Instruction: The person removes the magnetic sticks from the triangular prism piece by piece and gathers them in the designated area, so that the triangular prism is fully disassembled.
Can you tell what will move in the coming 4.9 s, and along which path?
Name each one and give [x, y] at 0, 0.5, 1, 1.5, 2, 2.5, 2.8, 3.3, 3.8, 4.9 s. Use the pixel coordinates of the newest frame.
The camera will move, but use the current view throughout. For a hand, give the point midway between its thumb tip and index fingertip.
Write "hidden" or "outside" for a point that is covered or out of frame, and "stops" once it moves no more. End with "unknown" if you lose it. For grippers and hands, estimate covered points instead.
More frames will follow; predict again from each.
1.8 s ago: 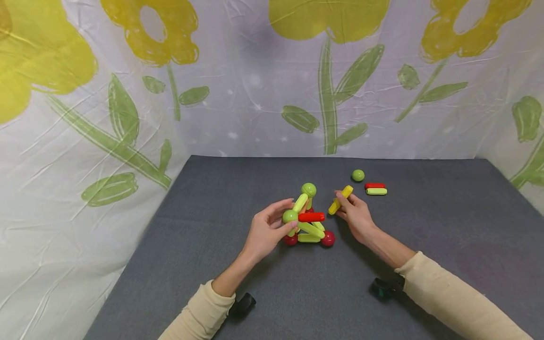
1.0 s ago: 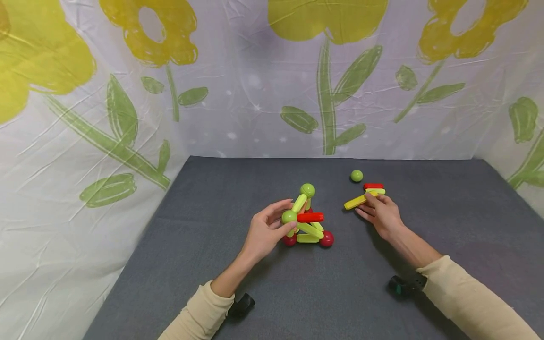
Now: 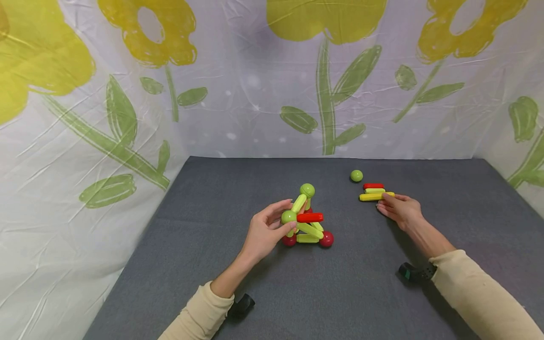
short red magnetic stick: [310, 217] [310, 217] [310, 217] [310, 217] [310, 217] [310, 217] [310, 217] [310, 216] [312, 212] [358, 198]
right hand: [381, 193] [379, 194] [377, 194] [382, 188] [346, 191] [318, 210] [309, 213] [302, 215] [304, 207] [356, 192]

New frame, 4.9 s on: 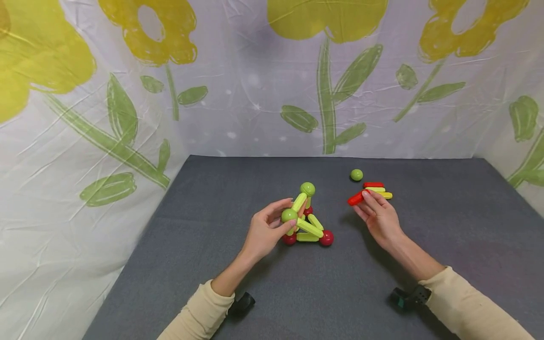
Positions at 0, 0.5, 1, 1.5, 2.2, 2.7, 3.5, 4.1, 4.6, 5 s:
short red magnetic stick: [359, 197] [373, 200] stops
right hand: [356, 191] [371, 194] [374, 197] [378, 198] [368, 189] [329, 200] [307, 183] [301, 190] [301, 192] [304, 189]

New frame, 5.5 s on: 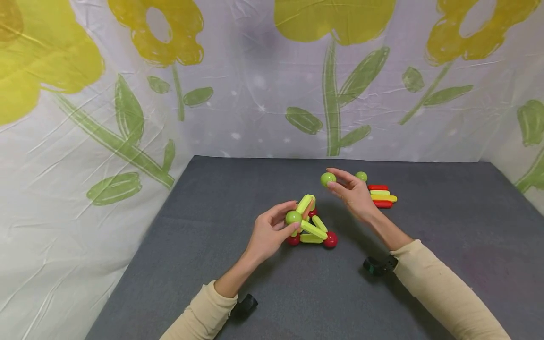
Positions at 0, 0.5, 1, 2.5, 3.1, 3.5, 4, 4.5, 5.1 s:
green magnetic ball: [328, 179] [352, 172] [375, 167] [374, 178] stops
right hand: [321, 177] [347, 167] [368, 163] [366, 173] [368, 172] [370, 171] [374, 168] stops

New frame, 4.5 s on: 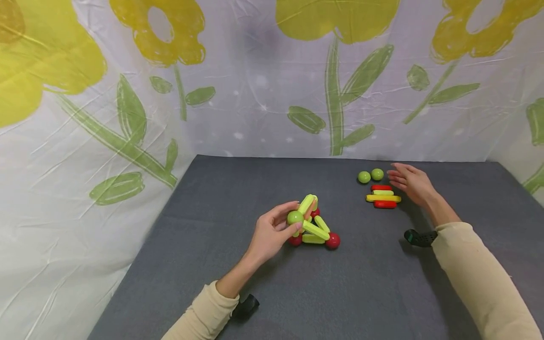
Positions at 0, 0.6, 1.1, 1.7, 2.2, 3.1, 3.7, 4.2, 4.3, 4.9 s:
short light green magnetic stick: [305, 204] [305, 204] [305, 204] [305, 204] [306, 202] [321, 202] [363, 207] [379, 213] [380, 213] [387, 210]
right hand: [385, 164] [381, 165] [345, 186] [306, 205] [302, 200] [316, 197] [356, 201] [374, 207] [375, 207] [383, 207]

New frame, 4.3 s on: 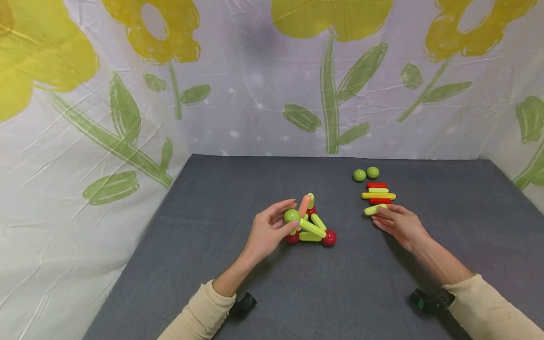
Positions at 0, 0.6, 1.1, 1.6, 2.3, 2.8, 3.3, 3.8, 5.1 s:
short light green magnetic stick: [310, 200] [310, 200] [310, 200] [310, 200] [310, 200] [310, 200] [310, 200] [310, 200] [352, 197]
right hand: [371, 205] [378, 204] [380, 205] [382, 200] [341, 194] [312, 196] [301, 200] [300, 201] [345, 190]

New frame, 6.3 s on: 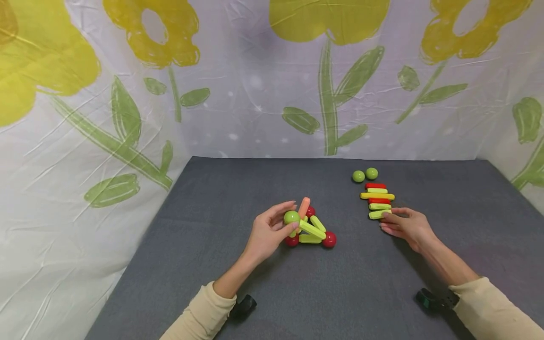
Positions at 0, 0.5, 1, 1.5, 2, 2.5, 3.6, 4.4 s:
right hand: [377, 210] [376, 211] [382, 208] [375, 202] [337, 209] [310, 227] [289, 217] [284, 226]

